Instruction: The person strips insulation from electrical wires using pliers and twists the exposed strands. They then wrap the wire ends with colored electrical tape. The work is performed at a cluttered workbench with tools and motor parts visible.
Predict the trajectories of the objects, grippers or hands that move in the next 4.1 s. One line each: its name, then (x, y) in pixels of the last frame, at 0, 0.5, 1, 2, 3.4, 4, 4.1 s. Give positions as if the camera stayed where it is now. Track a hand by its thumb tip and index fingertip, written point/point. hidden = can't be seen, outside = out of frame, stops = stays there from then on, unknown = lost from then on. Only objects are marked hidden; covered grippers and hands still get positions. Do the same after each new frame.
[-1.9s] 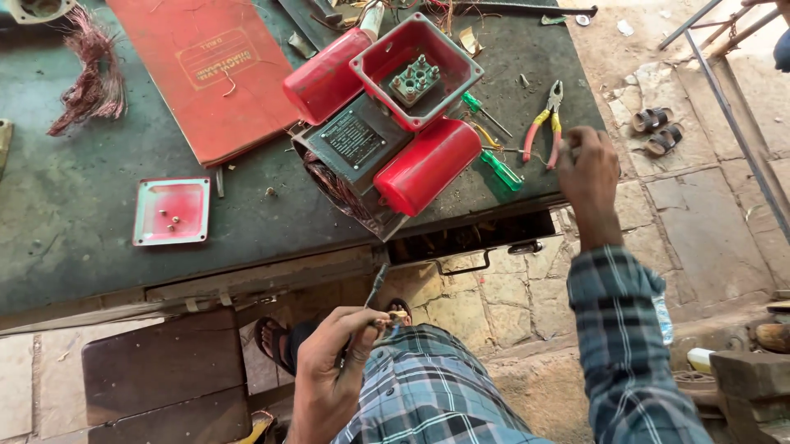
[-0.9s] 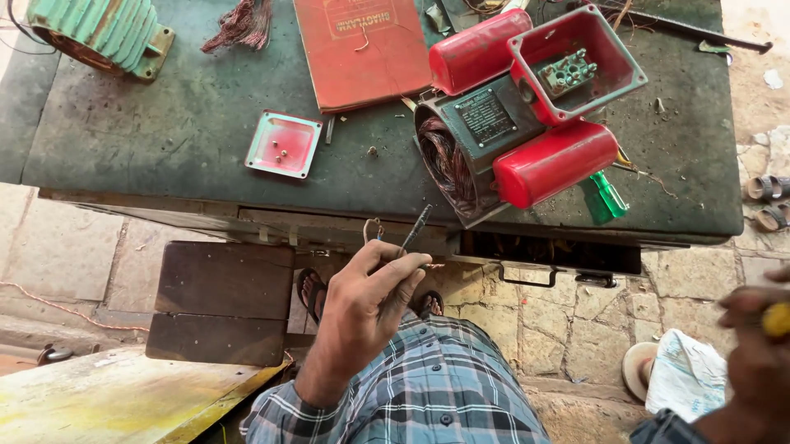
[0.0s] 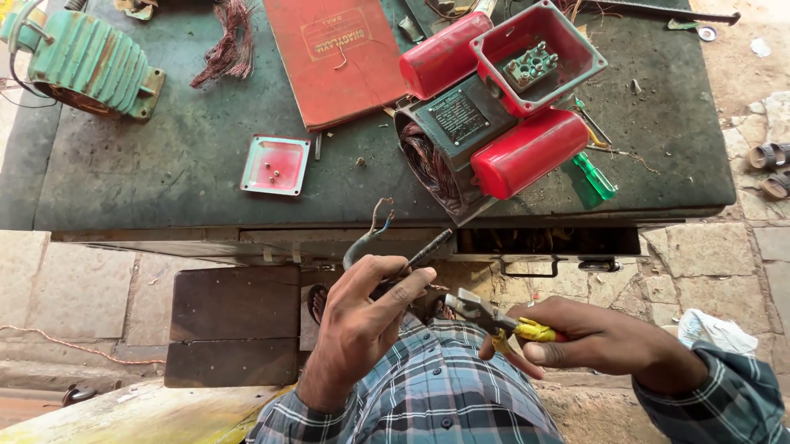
red and yellow handled pliers: (504, 327) (504, 306) (508, 348) (503, 374) (456, 316) (453, 293) (454, 294)
dark cable with stripped wires and ring terminals: (385, 281) (404, 287) (396, 288) (404, 291) (387, 257) (391, 243) (393, 242)
left hand: (410, 293)/(430, 268) (420, 302)/(418, 297) (420, 303)/(427, 289) (413, 307)/(421, 297) (401, 268)/(405, 251) (404, 258)/(403, 254) (402, 256)/(402, 251)
right hand: (525, 354)/(484, 351) (522, 305)/(536, 302) (522, 370)/(488, 363) (517, 393)/(488, 379) (460, 344)/(445, 339) (453, 320)/(446, 324) (455, 315)/(450, 324)

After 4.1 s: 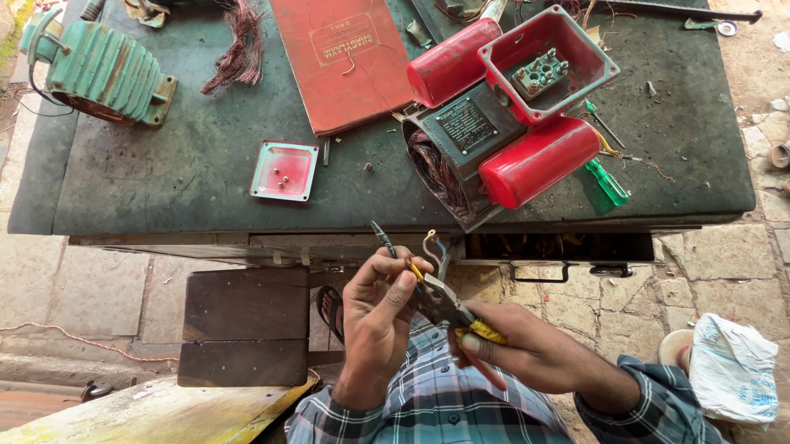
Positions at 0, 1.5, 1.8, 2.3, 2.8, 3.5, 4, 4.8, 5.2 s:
red and yellow handled pliers: (460, 319) (556, 387) (593, 346) (642, 292) (738, 253) (681, 242) (731, 208) (696, 124) (696, 124)
dark cable with stripped wires and ring terminals: (399, 263) (426, 378) (234, 307) (344, 301) (359, 297) (353, 316) (377, 312) (458, 286) (456, 284)
short yellow wire piece: (416, 271) (482, 399) (530, 326) (583, 246) (699, 201) (667, 188) (676, 196) stops
left hand: (408, 277)/(408, 272) (418, 411)/(427, 397) (225, 324)/(237, 311) (321, 304)/(335, 294) (335, 299)/(344, 292) (328, 318)/(337, 313) (360, 312)/(369, 299) (476, 300)/(484, 281) (471, 305)/(478, 277)
right hand: (461, 336)/(457, 344) (595, 395)/(562, 345) (618, 344)/(609, 302) (638, 310)/(634, 293) (753, 291)/(753, 265) (678, 252)/(670, 250) (717, 216)/(719, 214) (540, 311)/(539, 279) (504, 301)/(498, 284)

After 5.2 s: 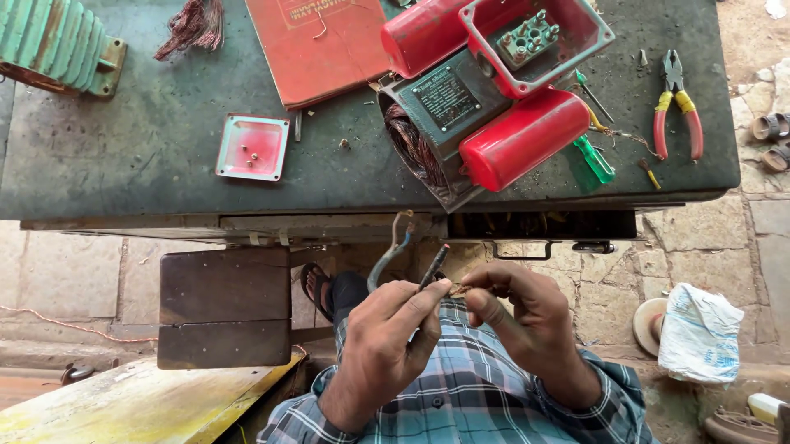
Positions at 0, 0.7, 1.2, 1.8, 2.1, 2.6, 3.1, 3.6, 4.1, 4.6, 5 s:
dark cable with stripped wires and ring terminals: (422, 284) (427, 295) (434, 308) (448, 309) (451, 310) (453, 316) (453, 310) (444, 317) (439, 323) (437, 316) (443, 315)
left hand: (437, 307)/(444, 278) (429, 321)/(439, 311) (400, 299)/(402, 266) (415, 314)/(436, 301) (440, 322)/(441, 298) (445, 315)/(439, 312) (437, 311)/(442, 309) (440, 312)/(432, 307) (433, 317)/(428, 317) (432, 308)/(425, 309) (439, 309)/(434, 309)
right hand: (473, 299)/(467, 281) (485, 293)/(478, 258) (467, 312)/(466, 298) (487, 285)/(500, 328) (483, 286)/(503, 328) (479, 298)/(490, 338) (484, 285)/(483, 322) (449, 322)/(450, 299) (445, 317)/(453, 304) (451, 326)/(444, 302) (453, 317)/(456, 301)

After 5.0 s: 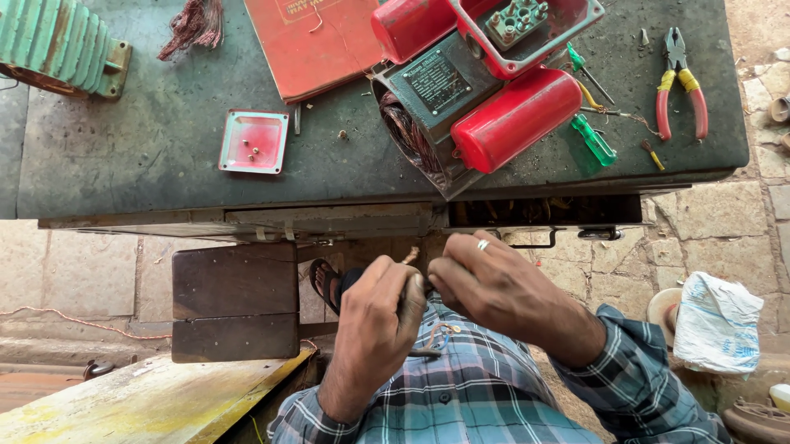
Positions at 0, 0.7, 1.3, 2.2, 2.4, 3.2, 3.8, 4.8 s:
dark cable with stripped wires and ring terminals: (427, 285) (428, 280) (432, 286) (428, 293) (427, 292) (425, 301) (418, 309) (436, 346)
left hand: (422, 278)/(418, 280) (425, 272)/(421, 277) (429, 279)/(425, 285) (425, 287)/(420, 291) (424, 287)/(421, 290) (416, 292)/(410, 303) (402, 293)/(410, 311) (428, 361)/(425, 344)
right hand: (437, 287)/(440, 272) (438, 289)/(435, 267) (445, 296)/(443, 277) (440, 301)/(440, 282) (437, 303)/(440, 287) (435, 291)/(437, 285) (429, 330)/(428, 296) (438, 357)/(450, 336)

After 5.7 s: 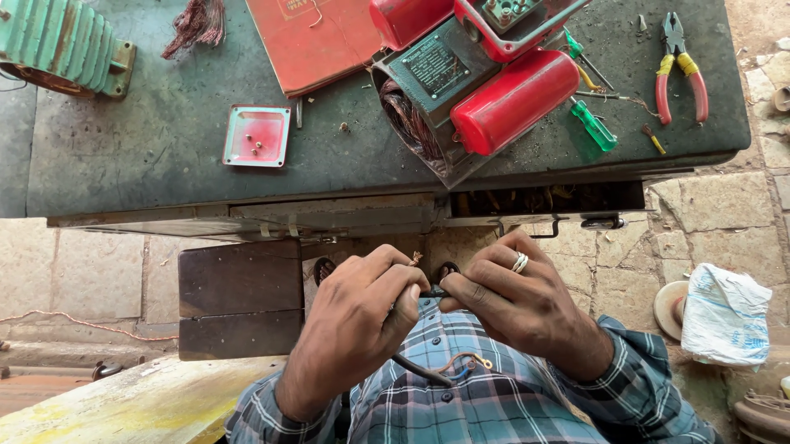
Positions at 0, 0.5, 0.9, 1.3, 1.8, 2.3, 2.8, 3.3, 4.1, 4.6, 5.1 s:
dark cable with stripped wires and ring terminals: (432, 294) (425, 296) (419, 305) (414, 296) (411, 289) (412, 291) (420, 256) (415, 257) (411, 251) (420, 239) (414, 215)
left hand: (416, 289)/(418, 285) (420, 306)/(413, 296) (412, 312)/(407, 302) (398, 300)/(402, 282) (404, 297)/(399, 286) (398, 291)/(396, 285) (413, 257)/(412, 248) (409, 250)/(406, 247) (406, 252)/(400, 239) (400, 233)/(407, 212) (411, 223)/(405, 221)
right hand: (435, 305)/(441, 284) (427, 310)/(435, 286) (421, 320)/(426, 300) (417, 306)/(425, 287) (415, 296)/(423, 279) (424, 300)/(416, 279) (422, 267)/(426, 249) (417, 272)/(423, 251) (417, 261)/(418, 241) (430, 244)/(434, 224) (425, 231)/(422, 209)

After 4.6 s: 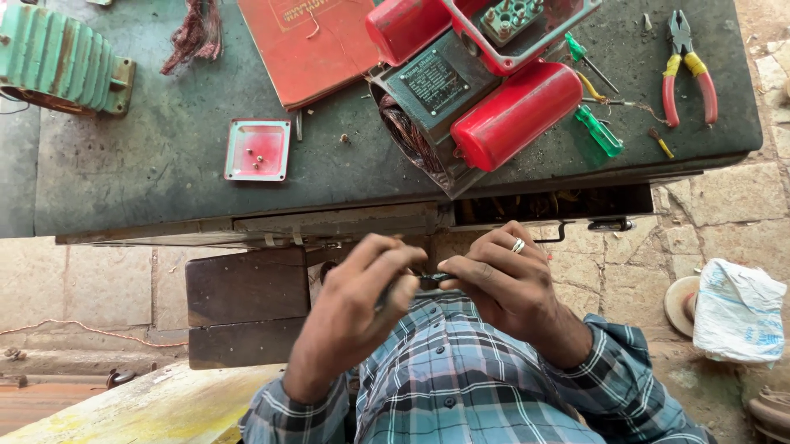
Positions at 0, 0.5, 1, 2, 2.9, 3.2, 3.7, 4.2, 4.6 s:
dark cable with stripped wires and ring terminals: (428, 280) (422, 256) (405, 247) (436, 289) (391, 256) (395, 261) (439, 264) (414, 250) (426, 249)
left hand: (408, 276)/(414, 254) (419, 266)/(413, 263) (410, 288)/(398, 282) (425, 331)/(428, 316) (395, 273)/(388, 261) (401, 270)/(401, 258) (439, 295)/(440, 287) (414, 258)/(410, 249) (421, 253)/(419, 250)
right hand: (438, 283)/(442, 264) (433, 270)/(430, 251) (417, 264)/(425, 244) (445, 292)/(446, 298) (414, 259)/(403, 253) (416, 269)/(412, 256) (443, 243)/(439, 253) (472, 246)/(465, 222) (444, 264)/(441, 249)

